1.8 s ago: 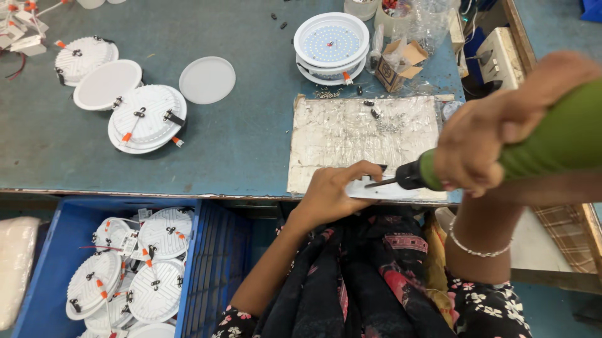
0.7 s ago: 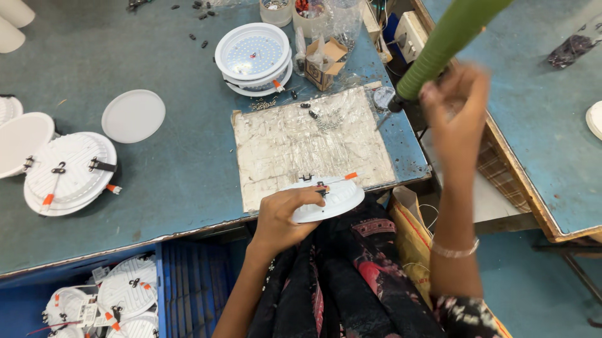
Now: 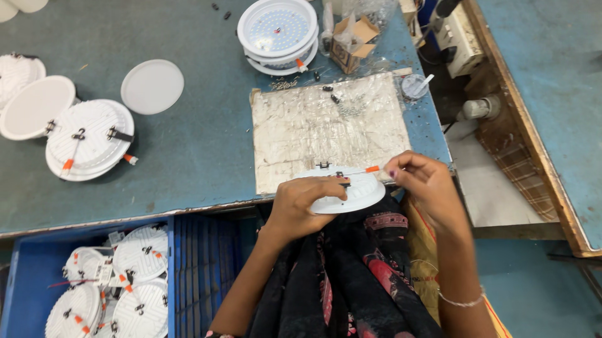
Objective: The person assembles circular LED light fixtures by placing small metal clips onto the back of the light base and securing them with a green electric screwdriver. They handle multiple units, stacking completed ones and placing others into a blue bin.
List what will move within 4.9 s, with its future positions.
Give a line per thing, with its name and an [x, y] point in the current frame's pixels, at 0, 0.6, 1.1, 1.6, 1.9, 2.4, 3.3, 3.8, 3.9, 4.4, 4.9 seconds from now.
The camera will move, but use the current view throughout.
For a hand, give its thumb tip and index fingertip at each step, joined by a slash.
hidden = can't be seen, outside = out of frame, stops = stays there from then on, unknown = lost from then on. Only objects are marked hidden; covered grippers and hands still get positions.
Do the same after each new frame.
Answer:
green electric screwdriver: [446, 8] [446, 8] [446, 8] [475, 15] [515, 93] [489, 245] [455, 237] [477, 206] [480, 192] [463, 153] [454, 145]
round white LED light fixture: [340, 191] [331, 190] [333, 191] [338, 191] [339, 192] [336, 194] [336, 193] [338, 197] [338, 200] [336, 206] [336, 205]
left hand: [337, 206]/[340, 194] [346, 205]/[345, 190] [344, 204]/[344, 189] [345, 203]/[344, 190] [344, 204]/[345, 191] [347, 202]/[345, 189] [347, 201]/[348, 187] [344, 212]/[345, 201] [340, 220]/[346, 211] [345, 227]/[358, 224] [346, 224]/[359, 223]
right hand: [390, 172]/[387, 168] [354, 206]/[355, 203] [360, 198]/[360, 190] [541, 12]/[517, 18] [599, 46]/[527, 77] [593, 181]/[555, 214] outside/[537, 172] outside/[556, 150] outside/[549, 139] outside/[496, 114] outside/[490, 114]

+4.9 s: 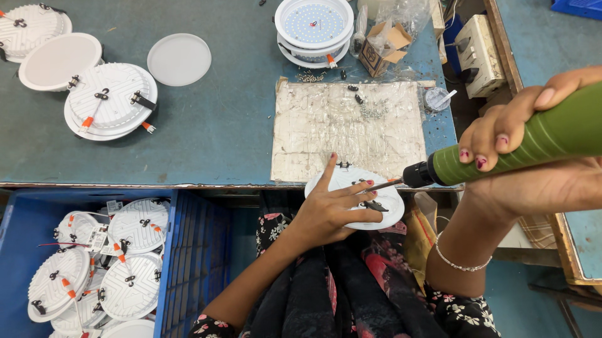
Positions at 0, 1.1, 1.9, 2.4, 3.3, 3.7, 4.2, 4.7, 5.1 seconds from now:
green electric screwdriver: [522, 144] [514, 143] [508, 141] [507, 137] [514, 138] [515, 97] [492, 33] [517, 45] [517, 45]
left hand: [361, 218]/[377, 218] [359, 221]/[378, 217] [360, 217]/[378, 216] [360, 218]/[377, 215] [361, 218]/[377, 217] [362, 224]/[375, 220] [360, 225]/[376, 218] [356, 218]/[369, 205] [356, 212]/[367, 200]
right hand: outside/[532, 128] outside/[537, 121] outside/[537, 120] outside/[531, 116] outside/[541, 119] [598, 125]/[514, 86] [494, 51]/[461, 43] [379, 124]/[379, 120] [371, 122]/[375, 120]

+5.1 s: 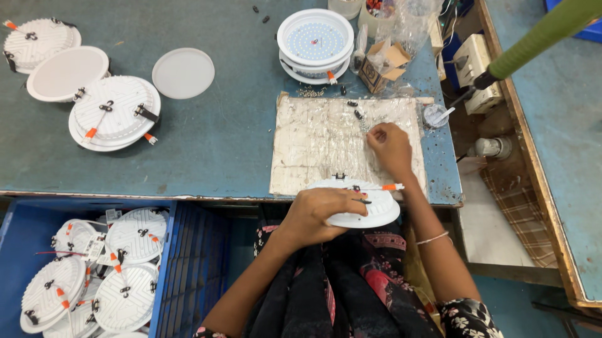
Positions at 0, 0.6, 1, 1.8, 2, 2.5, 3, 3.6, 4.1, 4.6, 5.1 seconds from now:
left hand: [350, 221]/[361, 210] [357, 214]/[363, 199] [365, 213]/[368, 198] [358, 209]/[358, 192] [356, 209]/[358, 194] [356, 210]/[358, 193] [363, 209]/[365, 192] [359, 212]/[363, 199] [363, 212]/[367, 198] [360, 208]/[364, 192] [361, 214]/[367, 200]
right hand: [368, 133]/[373, 131] [377, 213]/[372, 206] [374, 212]/[370, 205] [367, 211]/[358, 206] [369, 207]/[364, 206] [369, 203]/[364, 203] [370, 207]/[368, 202] [371, 220]/[359, 218] [372, 211]/[362, 202] [387, 198]/[381, 191] [388, 203]/[381, 200]

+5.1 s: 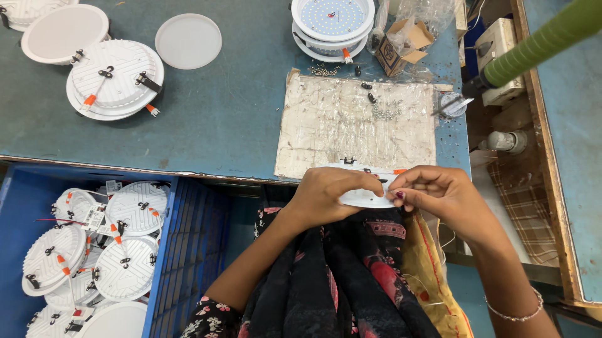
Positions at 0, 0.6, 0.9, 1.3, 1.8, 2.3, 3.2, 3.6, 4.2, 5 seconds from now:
green electric screwdriver: [536, 49] [536, 49] [536, 49] [536, 49] [577, 50] [589, 193] [549, 232] [543, 226] [551, 244] outside
round white LED light fixture: [360, 186] [364, 185] [363, 185] [364, 185] [367, 186] [365, 185] [365, 186] [365, 187] [362, 184] [352, 162]
left hand: [371, 204]/[379, 190] [378, 201]/[387, 188] [375, 200]/[387, 185] [378, 200]/[387, 182] [374, 199]/[379, 184] [370, 199]/[376, 184] [374, 201]/[381, 188] [377, 201]/[382, 188] [377, 196]/[382, 179] [341, 160]/[335, 137]
right hand: [400, 194]/[392, 190] [387, 202]/[383, 200] [386, 198]/[395, 201] [385, 192]/[389, 192] outside outside outside/[582, 219] outside/[578, 214] outside/[555, 198] outside

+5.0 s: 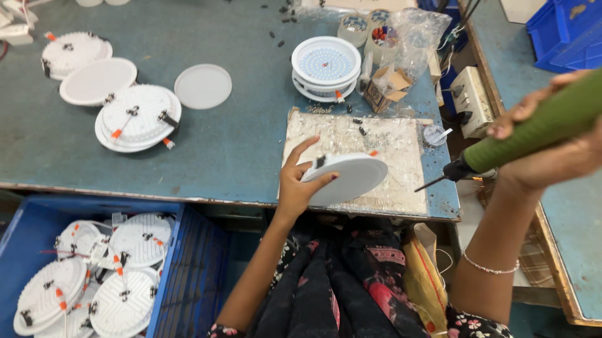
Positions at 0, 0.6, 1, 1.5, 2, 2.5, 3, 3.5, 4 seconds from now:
green electric screwdriver: [536, 127] [589, 52] stops
round white LED light fixture: [344, 178] [359, 172] [351, 192] [352, 194] [347, 197] [351, 194] stops
left hand: [335, 176]/[329, 158] [325, 164]/[321, 149] [357, 204]/[364, 166] [356, 209]/[358, 165] [346, 209]/[352, 192] [350, 206]/[352, 188] [356, 206]/[360, 192] [359, 202]/[361, 189] [358, 201]/[361, 189]
right hand: [591, 126]/[551, 103] [391, 186]/[396, 165] [373, 210]/[360, 180] [360, 213]/[363, 188] [361, 179]/[363, 191] [397, 145]/[395, 145] [387, 147]/[389, 146] [373, 205]/[367, 201] [362, 206]/[357, 202]

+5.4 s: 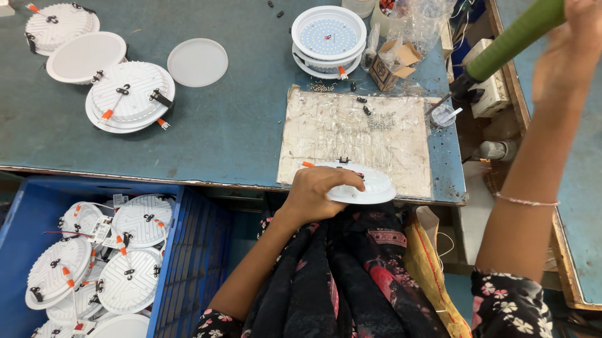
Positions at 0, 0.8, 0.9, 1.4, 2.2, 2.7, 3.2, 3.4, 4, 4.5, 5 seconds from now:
green electric screwdriver: [513, 39] [515, 200] [514, 197] [513, 187] [517, 188] [513, 177] [520, 155] [528, 150] [535, 4] stops
round white LED light fixture: [354, 183] [353, 178] [352, 178] [352, 177] [353, 177] [354, 174] [355, 168] [346, 151] [202, 126] [209, 115] [209, 115]
left hand: [346, 195]/[359, 187] [356, 189]/[363, 177] [358, 187]/[364, 177] [357, 187]/[363, 175] [358, 186]/[364, 173] [361, 183]/[369, 166] [366, 181]/[366, 159] [348, 165]/[337, 128] [179, 138]/[171, 142] [289, 72]/[277, 65] [305, 51]/[300, 49]
right hand: [587, 5]/[579, 9] outside/[569, 206] outside/[554, 205] outside/[550, 191] [587, 183]/[554, 182] [535, 199]/[538, 149] [549, 148]/[534, 118] [534, 147]/[524, 124] [436, 172]/[435, 163] [378, 152]/[379, 154] [379, 153]/[379, 156]

